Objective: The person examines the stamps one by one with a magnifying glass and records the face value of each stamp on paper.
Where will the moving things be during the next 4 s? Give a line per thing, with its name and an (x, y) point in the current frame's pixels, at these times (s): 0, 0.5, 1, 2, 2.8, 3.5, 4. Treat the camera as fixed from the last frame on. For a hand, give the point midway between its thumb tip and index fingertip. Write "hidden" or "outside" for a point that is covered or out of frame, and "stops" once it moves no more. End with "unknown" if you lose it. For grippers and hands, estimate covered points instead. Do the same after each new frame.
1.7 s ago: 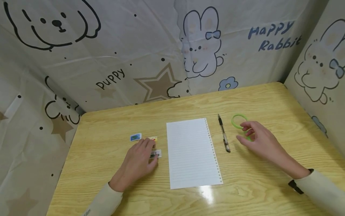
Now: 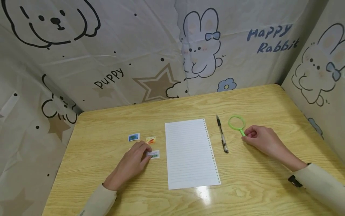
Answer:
green magnifying glass: (237, 124) (234, 124) (224, 125) (196, 133) (180, 139) (167, 144) (159, 148)
right hand: (241, 136) (239, 136) (231, 137) (208, 144) (193, 149) (180, 153) (174, 156)

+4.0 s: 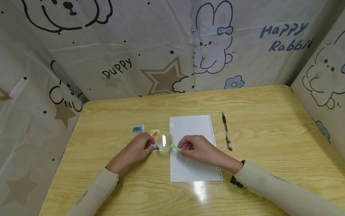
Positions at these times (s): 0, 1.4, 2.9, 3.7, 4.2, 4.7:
green magnifying glass: (165, 141) (163, 141) (189, 130) (206, 125) (220, 122) (231, 120)
right hand: (179, 150) (177, 151) (199, 142) (213, 138) (224, 136) (232, 134)

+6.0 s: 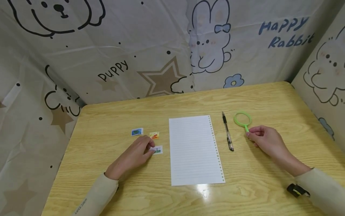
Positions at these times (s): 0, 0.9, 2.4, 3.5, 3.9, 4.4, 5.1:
black and clear pen: (228, 131) (228, 131) (228, 131) (228, 131) (228, 131) (227, 133) (223, 122)
left hand: (154, 148) (155, 148) (172, 149) stops
right hand: (244, 132) (244, 133) (233, 123) (223, 128) (224, 126) (220, 129) (223, 120)

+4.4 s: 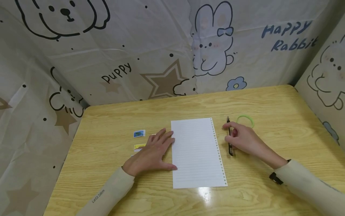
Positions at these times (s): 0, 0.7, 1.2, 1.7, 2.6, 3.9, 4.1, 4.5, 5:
black and clear pen: (230, 136) (225, 124) (241, 113) (242, 115) (225, 119) (200, 115) stops
right hand: (223, 131) (225, 123) (227, 120) (226, 121) (207, 124) (187, 121) stops

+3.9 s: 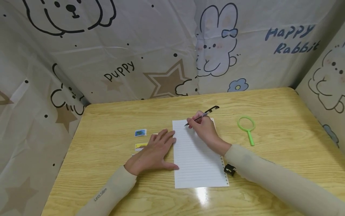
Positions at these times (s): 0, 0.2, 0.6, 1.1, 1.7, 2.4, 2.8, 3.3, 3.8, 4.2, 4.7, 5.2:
black and clear pen: (202, 116) (201, 115) (200, 116) (200, 116) (200, 116) (202, 116) (202, 117) (203, 116) (203, 116) (204, 118) (208, 119) (212, 120)
right hand: (189, 121) (188, 120) (188, 121) (188, 121) (188, 121) (189, 121) (189, 122) (189, 120) (193, 114) (196, 116) (204, 114) (208, 116)

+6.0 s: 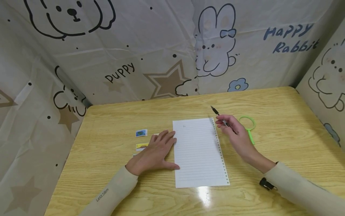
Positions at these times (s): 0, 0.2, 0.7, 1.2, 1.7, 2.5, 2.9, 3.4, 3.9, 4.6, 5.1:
black and clear pen: (223, 119) (226, 122) (230, 127) (231, 132) (229, 136) (227, 138) stops
right hand: (217, 120) (219, 123) (220, 130) (221, 136) (220, 142) (221, 142) (221, 141) (230, 133) (242, 133) (246, 135) (248, 136)

